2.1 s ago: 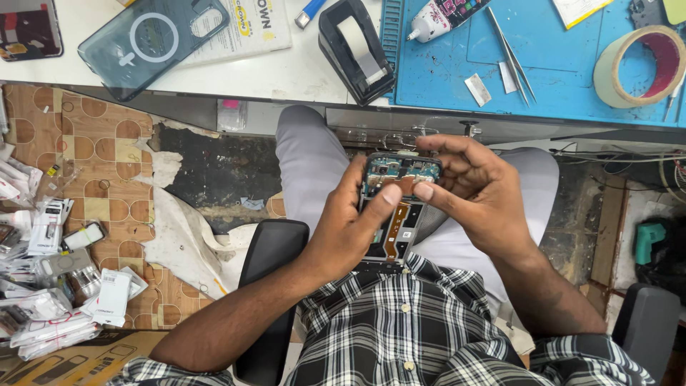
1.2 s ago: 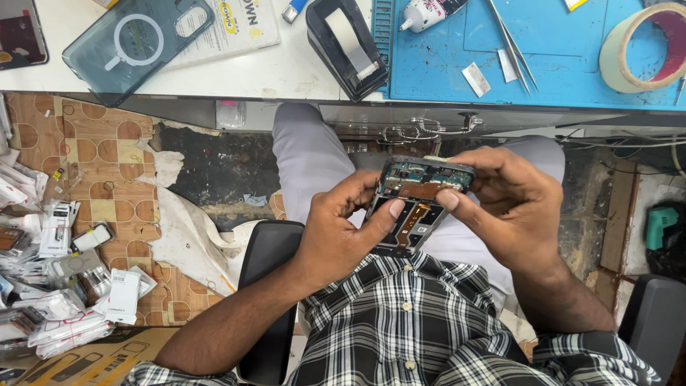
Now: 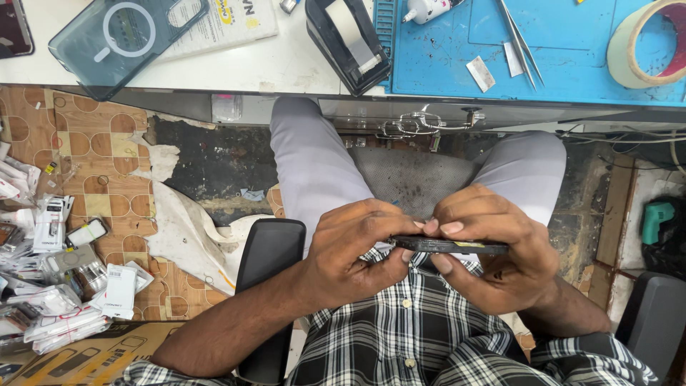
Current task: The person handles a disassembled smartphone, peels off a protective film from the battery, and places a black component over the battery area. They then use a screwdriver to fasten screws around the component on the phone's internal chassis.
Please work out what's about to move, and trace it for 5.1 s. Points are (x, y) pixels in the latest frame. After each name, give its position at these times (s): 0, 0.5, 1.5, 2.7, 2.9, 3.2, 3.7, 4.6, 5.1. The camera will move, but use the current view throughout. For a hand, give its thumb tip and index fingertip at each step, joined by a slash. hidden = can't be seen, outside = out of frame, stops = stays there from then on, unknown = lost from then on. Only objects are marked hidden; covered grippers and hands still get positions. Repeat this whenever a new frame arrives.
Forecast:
disassembled smartphone: (445, 246) (438, 244) (450, 253) (452, 269) (448, 266) (443, 263) (419, 236) (411, 217) (406, 214)
left hand: (412, 248)/(413, 227) (405, 242)/(408, 224) (409, 251)/(421, 227) (413, 263)/(417, 241) (409, 259)/(415, 239) (410, 260)/(413, 237) (400, 244)/(400, 226) (412, 232)/(402, 191) (410, 232)/(403, 198)
right hand: (434, 254)/(454, 225) (428, 250)/(445, 223) (442, 260)/(461, 230) (441, 280)/(459, 244) (438, 275)/(458, 242) (433, 273)/(453, 241) (424, 247)/(437, 212) (445, 220)/(445, 191) (438, 220)/(442, 188)

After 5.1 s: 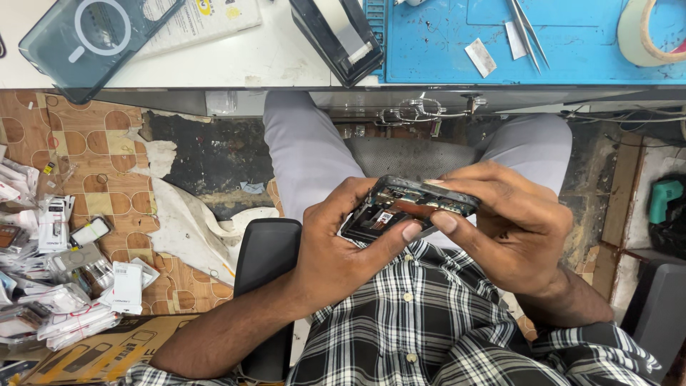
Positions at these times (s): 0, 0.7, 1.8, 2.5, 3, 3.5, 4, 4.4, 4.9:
disassembled smartphone: (405, 209) (415, 222) (405, 200) (399, 195) (397, 196) (394, 200) (395, 198) (413, 202) (407, 202)
left hand: (410, 228)/(401, 193) (408, 237)/(397, 208) (409, 223)/(398, 186) (405, 209)/(399, 180) (405, 212)/(401, 185) (400, 215)/(402, 190) (399, 213)/(400, 186) (397, 211)/(399, 175) (392, 206)/(393, 182)
right hand: (439, 215)/(442, 181) (439, 235)/(446, 201) (440, 202)/(437, 177) (427, 194)/(428, 165) (421, 199)/(422, 167) (418, 204)/(417, 172) (422, 201)/(422, 172) (445, 192)/(445, 163) (436, 199)/(437, 169)

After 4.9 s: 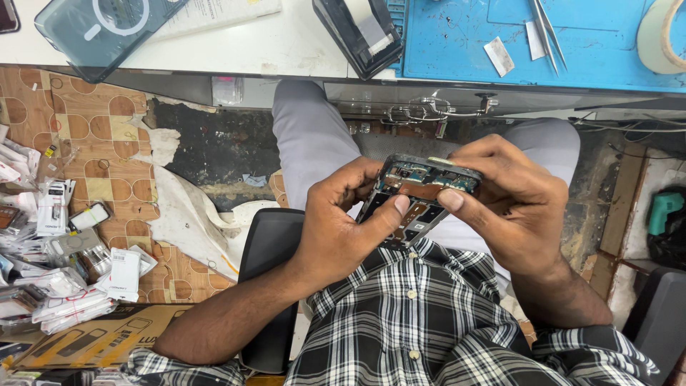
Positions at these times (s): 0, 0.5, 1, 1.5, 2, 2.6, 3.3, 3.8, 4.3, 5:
disassembled smartphone: (416, 199) (414, 201) (429, 200) (442, 185) (429, 202) (428, 207) (427, 196) (415, 201) (428, 186) (417, 203)
left hand: (402, 202)/(403, 179) (400, 202)/(401, 188) (406, 205)/(413, 170) (410, 206)/(414, 173) (407, 207)/(402, 197) (414, 208)/(407, 198) (407, 210)/(407, 156) (403, 191)/(401, 165) (407, 202)/(408, 159) (408, 206)/(411, 181)
right hand: (445, 197)/(448, 167) (444, 199)/(446, 169) (464, 188)/(461, 161) (488, 166)/(484, 143) (462, 191)/(459, 158) (463, 191)/(456, 161) (466, 160)/(454, 137) (450, 172)/(438, 149) (472, 152)/(461, 127) (450, 175)/(435, 149)

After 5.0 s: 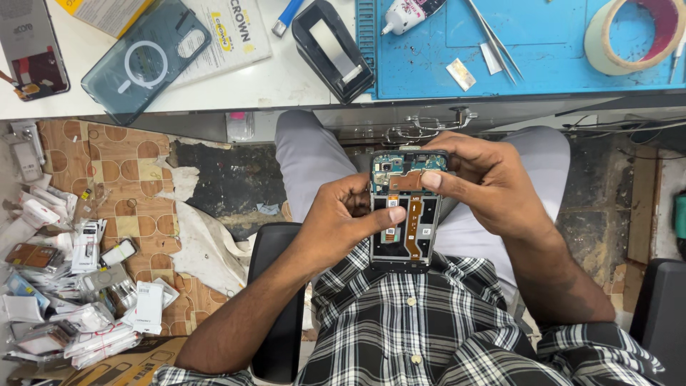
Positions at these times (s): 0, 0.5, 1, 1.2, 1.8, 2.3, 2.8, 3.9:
disassembled smartphone: (406, 210) (392, 209) (379, 182) (384, 178) (386, 167) (387, 160) (387, 148) (376, 144)
white phone battery with yellow edges: hidden outside outside outside (575, 23) (428, 159) (396, 161) (386, 158)
left hand: (398, 213)/(401, 191) (386, 206)/(389, 184) (372, 178)/(370, 158) (375, 169)/(374, 149) (377, 162)/(379, 143) (372, 153)/(373, 132) (346, 145)/(366, 123) (336, 143)/(357, 126)
right hand: (432, 181)/(417, 159) (406, 178)/(393, 146) outside outside (634, 0)/(557, 2) (423, 190)/(442, 133) (388, 183)/(405, 133) (387, 184)/(389, 139)

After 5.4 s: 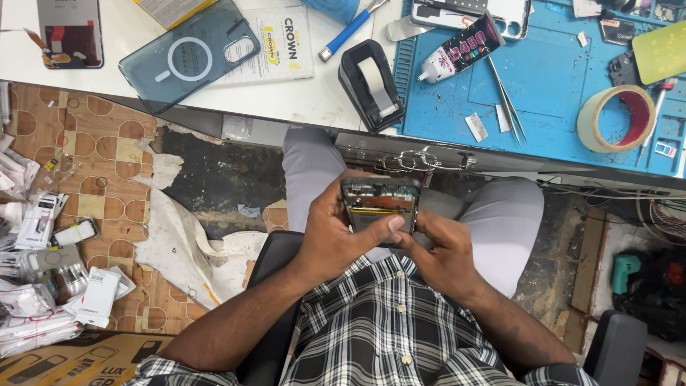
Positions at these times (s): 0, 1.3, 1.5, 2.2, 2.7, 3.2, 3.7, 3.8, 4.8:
disassembled smartphone: (381, 210) (371, 208) (379, 205) (386, 211) (404, 277) (387, 228) (369, 212) stops
white phone battery with yellow edges: (379, 223) (371, 222) (381, 220) (393, 226) (423, 290) hidden hidden hidden hidden
left hand: (393, 222)/(384, 188) (385, 209)/(375, 187) (386, 195)/(380, 169) (372, 190)/(372, 169) (380, 271)/(391, 247) (370, 221)/(366, 204) (349, 202)/(351, 189) (351, 203)/(352, 189) (371, 201)/(371, 191)
right hand: (395, 236)/(398, 221) (389, 237)/(395, 223) (394, 230)/(394, 220) (402, 224)/(394, 220) (411, 269)/(379, 262) (441, 245)/(390, 228) (376, 237)/(387, 245) (376, 237)/(384, 245) (389, 229)/(387, 219)

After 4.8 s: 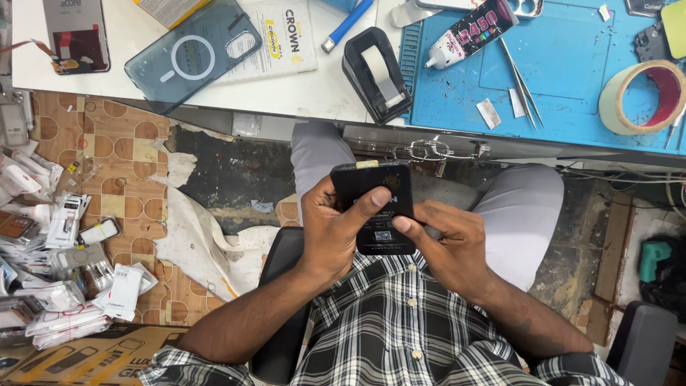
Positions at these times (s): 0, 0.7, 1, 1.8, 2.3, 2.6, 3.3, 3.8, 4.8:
disassembled smartphone: (376, 208) (397, 212) (398, 214) (406, 234) (405, 240) (408, 238) (416, 238) (415, 240) (407, 244)
left hand: (380, 194)/(380, 185) (406, 209)/(404, 194) (410, 211)/(407, 197) (419, 223)/(415, 214) (418, 225)/(416, 215) (418, 227)/(420, 217) (426, 240)/(425, 227) (425, 240)/(424, 227) (418, 233)/(417, 226)
right hand: (400, 222)/(397, 212) (431, 196)/(438, 180) (430, 198)/(442, 165) (420, 214)/(422, 216) (416, 222)/(420, 217) (417, 217)/(421, 214) (427, 227)/(436, 206) (428, 225)/(432, 201) (419, 234)/(429, 222)

